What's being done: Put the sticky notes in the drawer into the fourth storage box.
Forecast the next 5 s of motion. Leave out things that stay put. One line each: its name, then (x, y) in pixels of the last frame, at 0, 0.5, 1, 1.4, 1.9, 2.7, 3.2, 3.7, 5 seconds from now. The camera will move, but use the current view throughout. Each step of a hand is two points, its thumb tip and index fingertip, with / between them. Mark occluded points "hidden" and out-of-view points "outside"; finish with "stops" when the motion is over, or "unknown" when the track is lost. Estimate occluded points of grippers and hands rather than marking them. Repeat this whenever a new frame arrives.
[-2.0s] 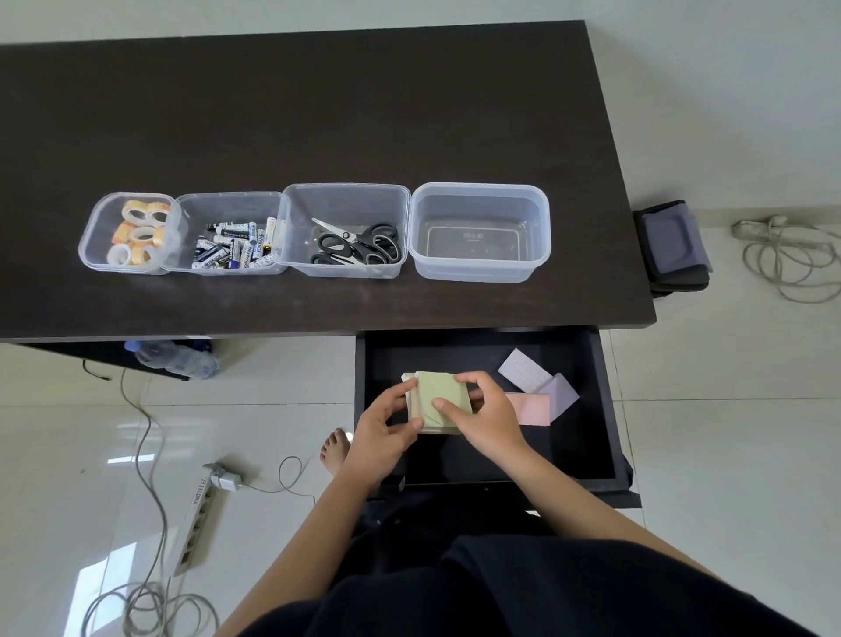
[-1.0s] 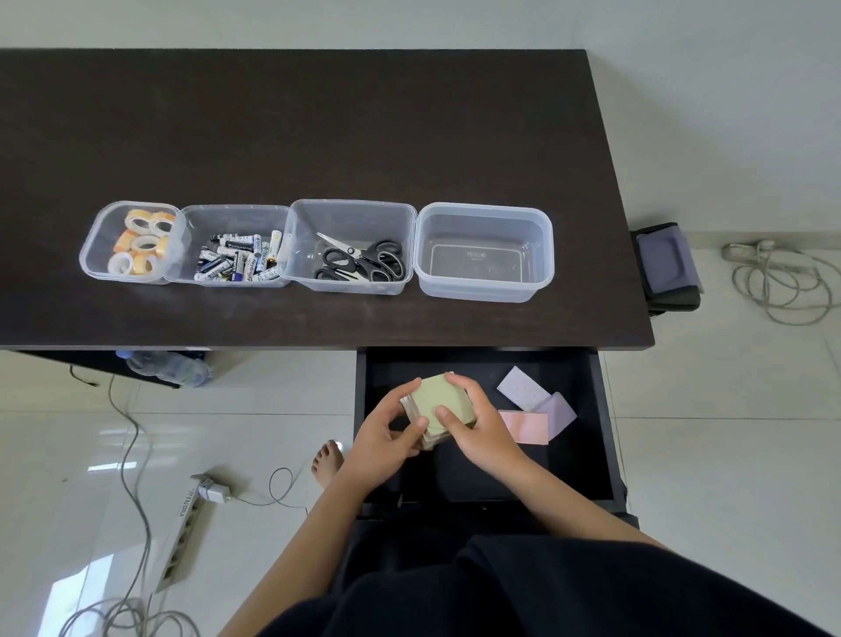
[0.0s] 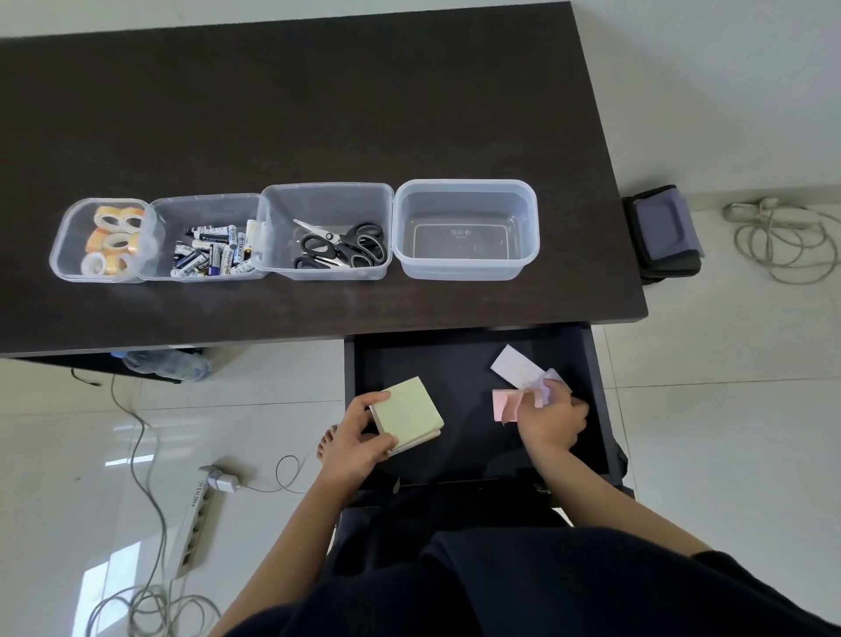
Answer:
stack of green sticky notes: (407, 414) (412, 416) (419, 417) (417, 416) (421, 411) (438, 399) (436, 399) (439, 397) (433, 423)
pink sticky note pad: (513, 405) (509, 408) (452, 401) (444, 399) (431, 399) (437, 396) (428, 398) (425, 398) (420, 420)
left hand: (394, 440)/(391, 400) (403, 442)/(397, 400) (419, 441)/(417, 382) (427, 440)/(412, 376) (430, 431)/(411, 369) (437, 431)/(412, 376) (422, 408)/(406, 379) (414, 406)/(420, 370) (415, 444)/(415, 404)
right hand: (528, 395)/(541, 384) (512, 404)/(519, 391) (453, 376)/(452, 347) (439, 396)/(457, 376) (437, 403)/(442, 364) (441, 394)/(458, 394) (429, 398)/(452, 401) (431, 396)/(447, 396) (514, 393)/(544, 390)

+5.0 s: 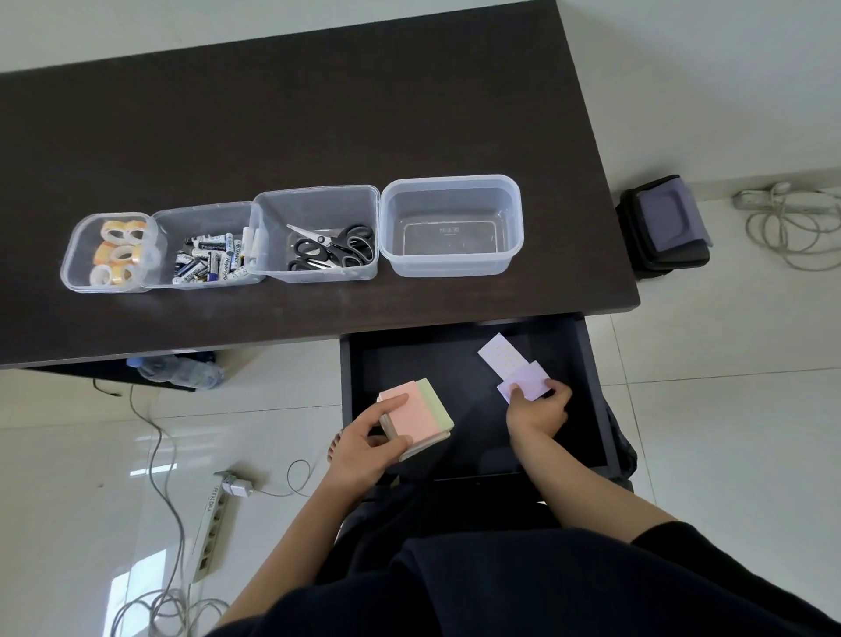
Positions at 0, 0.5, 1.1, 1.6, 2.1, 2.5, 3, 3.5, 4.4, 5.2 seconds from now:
stack of green sticky notes: (426, 418) (438, 414) (426, 420) (429, 408) (433, 404) (435, 405) (435, 408) (416, 418) (444, 433) (434, 409)
pink sticky note pad: (409, 414) (419, 411) (418, 405) (413, 397) (408, 395) (405, 397) hidden hidden hidden hidden
purple sticky note pad: (524, 384) (481, 378) (440, 397) (436, 388) (429, 390) (426, 393) (420, 403) (397, 413) (435, 412) hidden
purple sticky note pad: (502, 356) (502, 356) (502, 356) (502, 356) (502, 356) (502, 356) (502, 356) (500, 358) (456, 401) (434, 382)
left hand: (408, 439)/(408, 400) (421, 439)/(417, 392) (441, 436)/(421, 374) (435, 426)/(414, 365) (420, 410)/(403, 356) (419, 402)/(398, 353) (415, 417)/(414, 381) (390, 427)/(389, 393) (440, 419)/(444, 381) (423, 404)/(414, 355)
right hand: (511, 388)/(541, 384) (484, 384)/(497, 364) (446, 408)/(450, 373) (444, 399)/(445, 363) (440, 402)/(439, 365) (436, 405)/(436, 369) (443, 398)/(440, 378) (496, 386)/(520, 361) (445, 368)/(456, 355) (448, 386)/(459, 373)

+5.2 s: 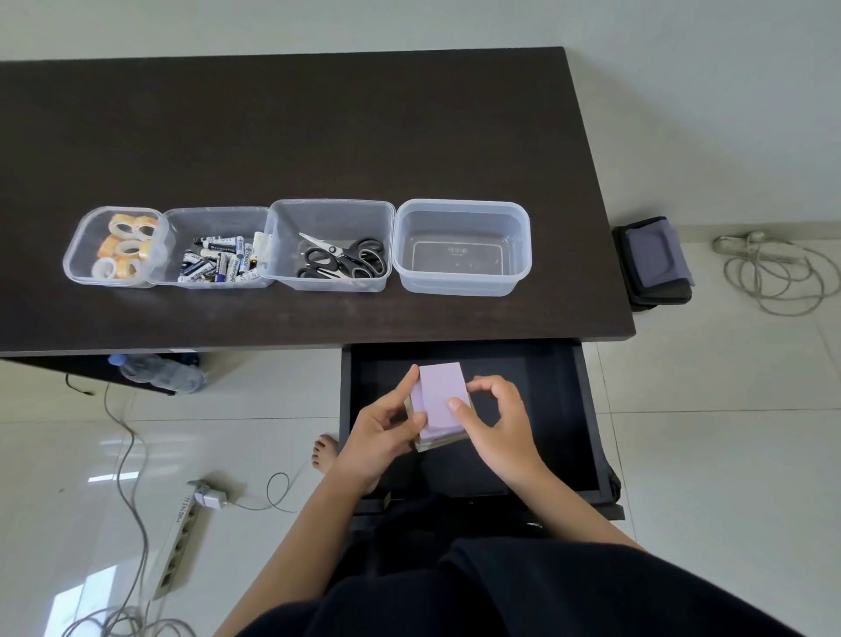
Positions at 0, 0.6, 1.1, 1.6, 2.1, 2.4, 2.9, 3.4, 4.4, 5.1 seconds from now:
stack of green sticky notes: (436, 423) (439, 408) (442, 399) (469, 310) (441, 242) (438, 241) (437, 247) (440, 255) stops
purple sticky note pad: (444, 395) (431, 391) (432, 387) (462, 292) (421, 225) (416, 229) stops
left hand: (426, 418)/(419, 369) (422, 396)/(408, 351) (421, 390)/(411, 340) (398, 304)/(392, 282) (396, 266)/(406, 240) (396, 262)/(398, 241) (399, 260)/(395, 236) (401, 260)/(393, 222) stops
right hand: (451, 401)/(462, 389) (436, 398)/(450, 387) (426, 389)/(441, 343) (460, 297)/(478, 267) (415, 227)/(435, 206) (410, 233)/(429, 212) (416, 240)/(434, 216) (451, 254)/(450, 232) (452, 249)/(451, 239) (423, 248)/(430, 227)

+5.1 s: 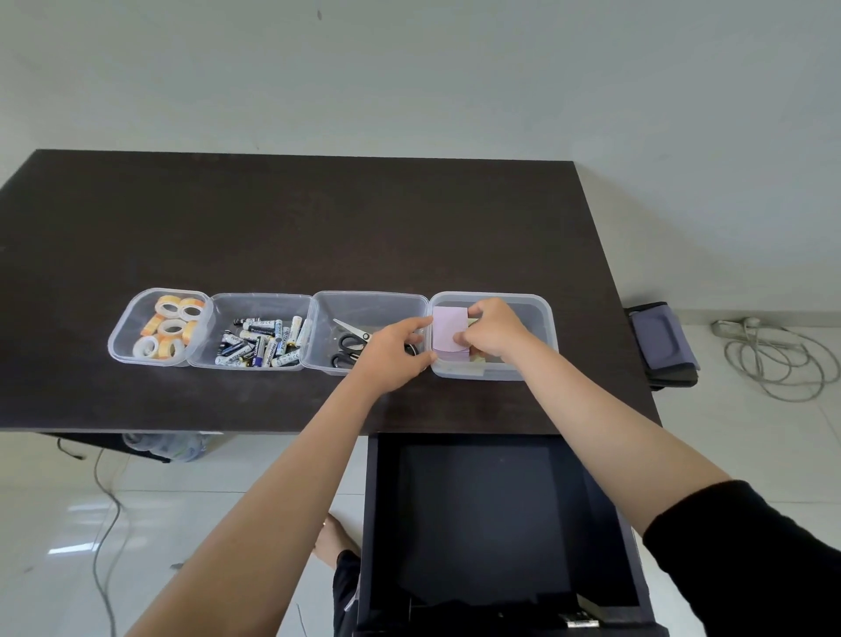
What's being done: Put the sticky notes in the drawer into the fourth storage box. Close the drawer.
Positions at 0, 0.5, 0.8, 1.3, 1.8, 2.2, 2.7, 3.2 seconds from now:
black desk drawer: (501, 525) (501, 525) (501, 525) (501, 525) (502, 534) (497, 473) (493, 446) (481, 440)
left hand: (436, 354)/(429, 317) (421, 400)/(412, 370) (415, 519)/(399, 484) outside/(368, 599) outside/(368, 605) (384, 556)/(362, 524) (388, 469)/(352, 424) (396, 441)/(359, 420)
right hand: (457, 341)/(463, 320) (487, 337)/(488, 313) (475, 523)/(470, 502) outside outside (497, 564)/(535, 558) (485, 471)/(542, 474) (481, 442)/(488, 449)

